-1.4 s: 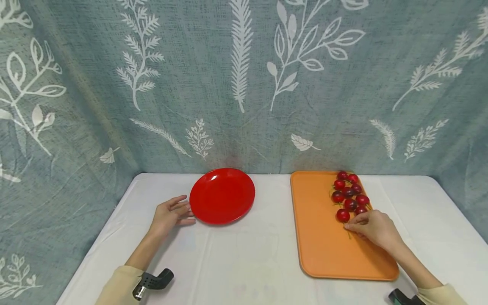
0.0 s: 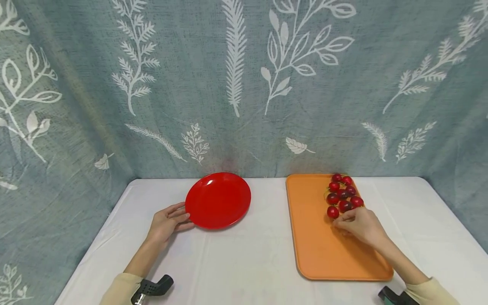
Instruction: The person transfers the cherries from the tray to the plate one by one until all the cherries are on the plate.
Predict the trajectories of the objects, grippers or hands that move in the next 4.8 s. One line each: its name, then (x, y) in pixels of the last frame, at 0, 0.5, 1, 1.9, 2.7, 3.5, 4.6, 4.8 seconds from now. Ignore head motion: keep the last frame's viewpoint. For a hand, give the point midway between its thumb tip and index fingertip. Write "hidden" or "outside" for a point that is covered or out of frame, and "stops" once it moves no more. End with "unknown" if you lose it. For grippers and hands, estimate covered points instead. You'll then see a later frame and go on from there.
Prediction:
red cherry with stem: (332, 212) (321, 202) (314, 188) (280, 174) (247, 175) (218, 181) (212, 184) (213, 184)
right hand: (323, 223) (311, 211) (305, 196) (271, 183) (239, 184) (210, 187) (212, 186) (217, 181)

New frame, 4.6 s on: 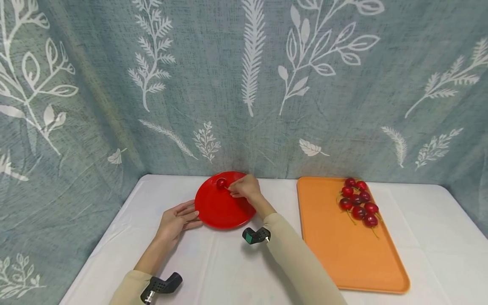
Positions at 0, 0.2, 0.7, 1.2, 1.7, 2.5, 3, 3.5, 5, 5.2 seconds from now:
dark red cherry with stem: (371, 220) (371, 220) (371, 220) (371, 220) (371, 220) (371, 220) (371, 220) (371, 220) (371, 214) (369, 208)
right hand: (222, 185) (227, 180) (240, 167) (257, 166) (279, 170) (317, 187) (338, 206) (357, 220) (362, 223) (360, 217)

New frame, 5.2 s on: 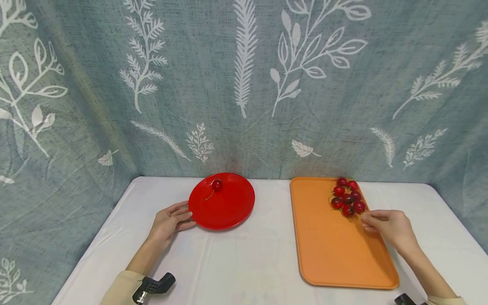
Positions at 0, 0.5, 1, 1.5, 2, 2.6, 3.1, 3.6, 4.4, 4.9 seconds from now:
dark red cherry with stem: (359, 207) (351, 203) (335, 198) (311, 192) (291, 185) (270, 189) (253, 184) (233, 180) (224, 180) (225, 183)
right hand: (350, 215) (343, 210) (325, 206) (306, 198) (286, 193) (265, 196) (246, 191) (226, 183) (217, 186) (221, 186)

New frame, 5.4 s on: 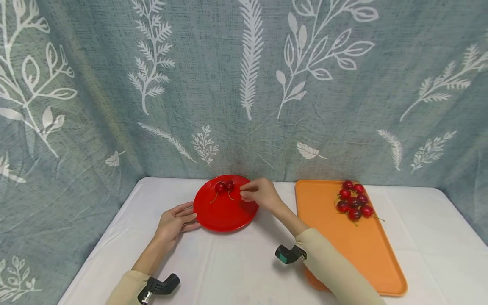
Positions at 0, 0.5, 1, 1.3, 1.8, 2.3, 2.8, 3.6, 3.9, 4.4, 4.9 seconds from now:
red cherry with stem: (367, 211) (367, 211) (367, 211) (367, 211) (367, 211) (367, 211) (368, 215) (364, 208) (353, 203) (314, 191) (290, 184)
right hand: (232, 191) (249, 195) (293, 188) (318, 185) (346, 197) (364, 213) (366, 217) (364, 208) (350, 201) (315, 189) (291, 183)

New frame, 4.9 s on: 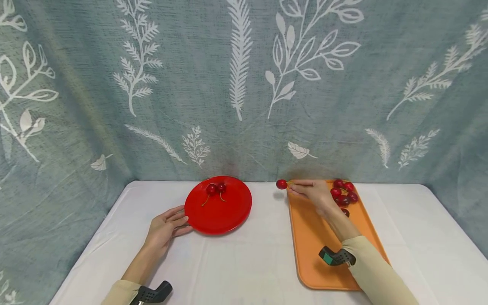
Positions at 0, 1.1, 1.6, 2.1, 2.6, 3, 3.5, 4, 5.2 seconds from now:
red cherry with stem: (281, 184) (238, 186) (225, 185) (219, 186) (224, 185) stops
right hand: (282, 183) (236, 184) (223, 185) (218, 189) (225, 185) (233, 183) (259, 167) (298, 153) (326, 209)

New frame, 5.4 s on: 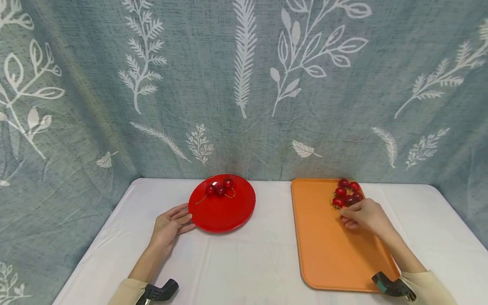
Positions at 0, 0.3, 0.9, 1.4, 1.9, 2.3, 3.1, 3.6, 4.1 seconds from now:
red cherry with stem: (339, 202) (339, 203) (337, 203) (328, 189) (317, 182) (297, 180) (250, 183) (229, 191) (229, 190)
right hand: (329, 214) (329, 210) (327, 214) (322, 200) (310, 192) (292, 189) (245, 193) (227, 197) (224, 198)

